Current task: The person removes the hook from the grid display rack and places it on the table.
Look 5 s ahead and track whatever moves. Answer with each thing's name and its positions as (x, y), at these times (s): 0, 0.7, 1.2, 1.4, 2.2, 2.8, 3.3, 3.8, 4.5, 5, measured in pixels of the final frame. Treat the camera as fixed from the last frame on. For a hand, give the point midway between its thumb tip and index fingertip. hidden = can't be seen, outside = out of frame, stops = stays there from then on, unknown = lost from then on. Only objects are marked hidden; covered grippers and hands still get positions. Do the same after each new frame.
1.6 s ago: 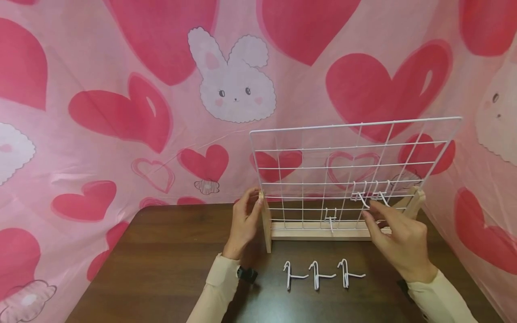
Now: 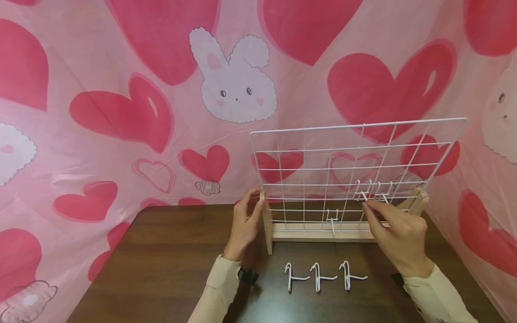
white wire hook: (364, 191) (351, 213) (356, 236) (359, 248) (371, 274) (374, 273) (379, 271) stops
right hand: (369, 207) (367, 226) (368, 248) (372, 258) (380, 280) (388, 277) (396, 278) (395, 280) (394, 278) (380, 270)

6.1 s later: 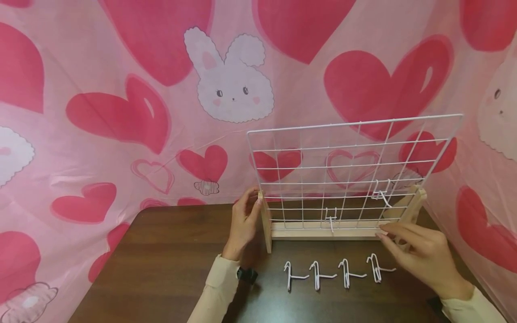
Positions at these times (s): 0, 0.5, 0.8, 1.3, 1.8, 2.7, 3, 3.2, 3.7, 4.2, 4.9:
white wire hook: (381, 191) (381, 191) (381, 191) (381, 191) (381, 190) (385, 188) (375, 196) (368, 202) (345, 223) (323, 251) (302, 285)
right hand: (383, 236) (394, 224) (395, 217) (390, 206) (389, 206) (393, 205) (387, 214) (379, 222) (362, 245) (341, 266) (319, 298)

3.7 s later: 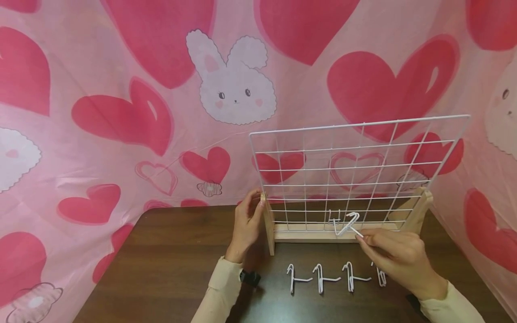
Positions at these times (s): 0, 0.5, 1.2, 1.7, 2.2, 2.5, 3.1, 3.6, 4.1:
white wire hook: (349, 225) (326, 254) (305, 288) (307, 306) (307, 310) (309, 310) stops
right hand: (366, 249) (345, 270) (322, 301) (324, 316) (322, 318) (324, 320) (325, 322) (324, 313) (324, 283)

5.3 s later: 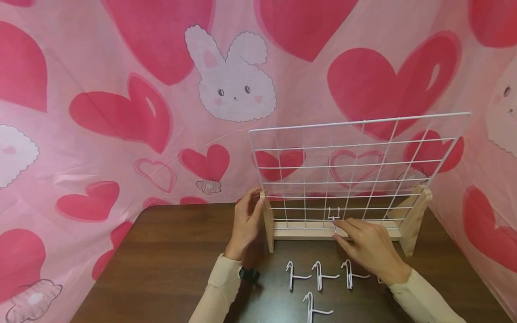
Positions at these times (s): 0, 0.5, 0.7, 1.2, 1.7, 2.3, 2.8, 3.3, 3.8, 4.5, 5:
white wire hook: (334, 216) (334, 216) (334, 217) (334, 216) (334, 214) (334, 218) (329, 240) (334, 260) (343, 285) (346, 310) (349, 310)
right hand: (335, 232) (332, 231) (333, 230) (336, 230) (341, 227) (346, 230) (345, 254) (350, 274) (359, 298) (361, 320) (370, 319)

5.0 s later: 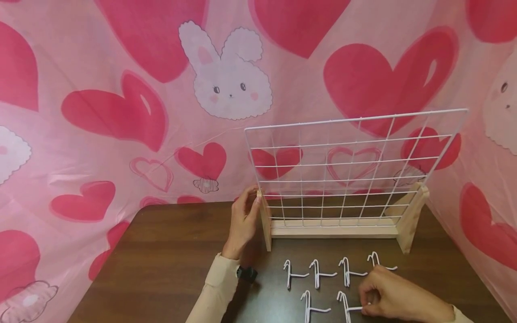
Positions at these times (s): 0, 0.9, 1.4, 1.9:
right hand: (367, 317) (373, 315) (371, 316) (351, 292)

